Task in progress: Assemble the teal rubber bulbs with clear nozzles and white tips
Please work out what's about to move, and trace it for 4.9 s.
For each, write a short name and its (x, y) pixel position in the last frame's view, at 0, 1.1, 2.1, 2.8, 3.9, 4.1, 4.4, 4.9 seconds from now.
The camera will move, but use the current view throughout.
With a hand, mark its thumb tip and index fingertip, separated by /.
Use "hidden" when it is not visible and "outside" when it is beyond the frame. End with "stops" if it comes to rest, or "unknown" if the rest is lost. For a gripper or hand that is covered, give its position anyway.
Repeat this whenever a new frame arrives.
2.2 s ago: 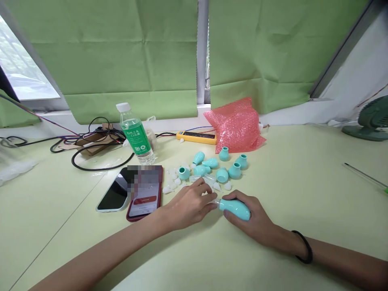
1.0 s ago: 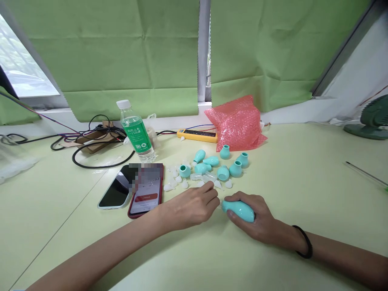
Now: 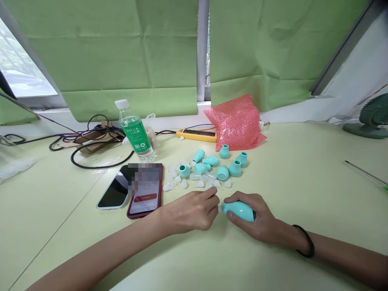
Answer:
teal rubber bulb: (239, 211) (243, 196) (243, 228) (239, 180) (234, 168) stops
teal rubber bulb: (184, 171) (184, 171) (184, 171) (184, 171) (180, 148) (180, 149) hidden hidden
teal rubber bulb: (199, 156) (199, 156) (199, 156) (199, 156) (199, 156) (199, 156) (199, 156) (197, 146)
teal rubber bulb: (235, 169) (235, 169) (235, 169) hidden (227, 157) (228, 157) (230, 154) (235, 147)
clear plastic nozzle: (219, 208) (219, 190) (216, 216) stops
left hand: (214, 209)/(206, 214) (200, 192)/(202, 195) (234, 234)/(215, 241) (202, 200)/(206, 192) (183, 149)/(182, 144) (185, 149)/(183, 145) (187, 157)/(203, 152) (197, 152)/(199, 147)
right hand: (229, 213)/(227, 207) (233, 189)/(235, 194) (239, 255)/(236, 235) (237, 178)/(233, 170) (227, 153)/(236, 152) (228, 154)/(237, 152) (231, 148)/(241, 148) (235, 139)/(245, 140)

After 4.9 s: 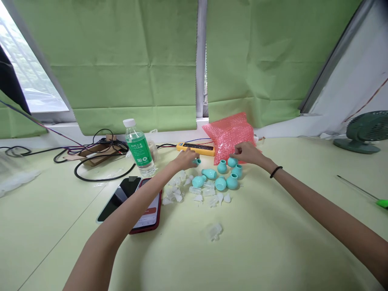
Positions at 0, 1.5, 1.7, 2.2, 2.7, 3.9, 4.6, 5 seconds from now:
teal rubber bulb: (232, 162) (241, 163) stops
left hand: (196, 166)/(199, 161) (197, 174)/(198, 164) (197, 192)/(198, 186) (196, 209)/(202, 203) (201, 221)/(209, 213) (210, 229)/(212, 221) (207, 233)/(212, 218) (205, 233)/(217, 221)
right hand: (232, 154)/(241, 155) (225, 184)/(220, 178) (226, 181)/(218, 177) (219, 189)/(212, 177) (219, 210)/(210, 201) (213, 241)/(213, 229) (213, 239)/(211, 224) (214, 238)/(212, 227)

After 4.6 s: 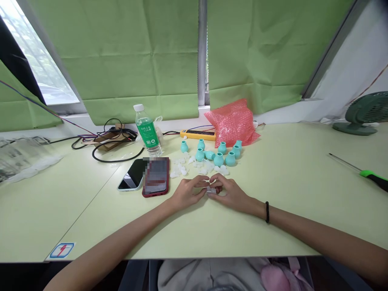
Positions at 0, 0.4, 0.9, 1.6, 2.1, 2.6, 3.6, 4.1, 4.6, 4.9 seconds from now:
teal rubber bulb: (219, 160) (219, 160) (219, 160) (219, 160) (219, 160) (219, 160) (218, 159) (217, 159) (222, 165) (220, 185)
clear plastic nozzle: (211, 189) (211, 190) (210, 190) (212, 189) (210, 189) (209, 192) (205, 186) (207, 189) (204, 183) (203, 181)
left hand: (206, 190)/(210, 180) (205, 191)/(214, 180) (203, 191)/(213, 178) (205, 191)/(210, 175) (212, 194)/(211, 189) (213, 195)/(212, 195) (210, 188)/(210, 185) (210, 193)/(209, 191) (208, 186)/(204, 181) (206, 183)/(204, 178)
right hand: (211, 195)/(209, 185) (212, 194)/(210, 186) (212, 196)/(209, 185) (212, 193)/(212, 189) (215, 191)/(209, 184) (216, 197)/(213, 183) (220, 173)/(218, 158) (218, 173)/(215, 161) (220, 176)/(219, 165) (221, 190)/(216, 185)

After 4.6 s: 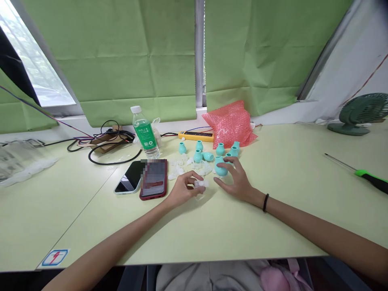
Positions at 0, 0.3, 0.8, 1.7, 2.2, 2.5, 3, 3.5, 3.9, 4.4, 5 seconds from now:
teal rubber bulb: (221, 167) (219, 186) (222, 190) (221, 195) (221, 193) (220, 190) (221, 185) (226, 183) (225, 186) (224, 195) (226, 195)
clear plastic nozzle: (202, 184) (201, 182) (206, 189) (210, 198) (210, 196) (205, 193) (207, 187) (210, 184) (210, 186) (210, 192) (212, 191)
white tip: hidden hidden hidden hidden hidden hidden hidden (199, 181) (203, 186) (203, 190) (205, 189)
left hand: (206, 188)/(203, 182) (204, 185)/(203, 180) (209, 193)/(209, 200) (208, 201)/(206, 199) (205, 200)/(208, 197) (200, 200)/(205, 186) (200, 183)/(206, 181) (200, 184)/(200, 179) (201, 190)/(205, 187) (201, 191)/(207, 193) (204, 189)/(207, 195)
right hand: (218, 177)/(218, 167) (220, 192)/(215, 187) (219, 190)/(214, 186) (215, 203)/(209, 198) (212, 203)/(211, 198) (210, 198)/(210, 193) (211, 191)/(211, 188) (215, 187)/(216, 183) (215, 191)/(214, 185) (216, 198)/(213, 190) (216, 198)/(214, 190)

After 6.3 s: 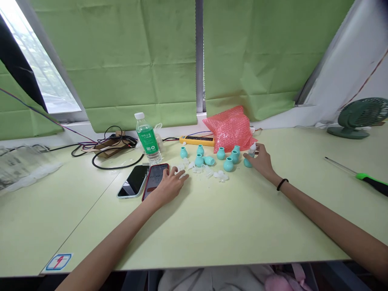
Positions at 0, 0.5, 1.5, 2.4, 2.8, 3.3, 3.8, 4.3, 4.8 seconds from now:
left hand: (181, 182)/(190, 177) (182, 183)/(189, 183) (205, 195)/(208, 191) (208, 194)/(212, 192) (207, 193)/(212, 192) (206, 191)/(213, 195) (207, 194)/(210, 193) (206, 196)/(212, 192) (209, 205)/(213, 192)
right hand: (245, 154)/(252, 145) (222, 186)/(217, 184) (217, 199)/(212, 194) (214, 202)/(214, 195) (214, 202)/(214, 193) (215, 202)/(208, 194) (214, 201)/(209, 197) (214, 198)/(212, 192) (213, 197)/(215, 196)

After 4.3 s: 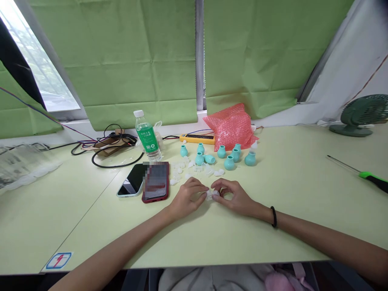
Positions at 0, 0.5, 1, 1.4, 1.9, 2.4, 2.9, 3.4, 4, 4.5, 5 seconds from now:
teal rubber bulb: (230, 163) (230, 163) (230, 163) (230, 163) (229, 165) (224, 191) (223, 197) (225, 199) (226, 201) (226, 201) (207, 197)
clear plastic nozzle: (212, 194) (211, 194) (209, 194) (208, 195) (206, 187) (209, 192) (210, 197) (213, 201) (215, 203) (213, 199) (204, 184)
left hand: (207, 195)/(212, 191) (209, 204)/(213, 191) (209, 200)/(211, 191) (207, 200)/(206, 194) (206, 193)/(209, 184) (210, 197)/(213, 188) (209, 202)/(214, 198) (209, 207)/(216, 204) (212, 213)/(218, 209) (211, 209)/(222, 205) (207, 188)/(207, 182)
right hand: (215, 197)/(212, 191) (214, 195)/(216, 194) (214, 197)/(214, 194) (226, 172)/(232, 158) (231, 166)/(233, 160) (221, 193)/(216, 188) (222, 197)/(217, 196) (221, 209)/(220, 206) (221, 217)/(222, 211) (218, 214)/(218, 207) (216, 194)/(210, 183)

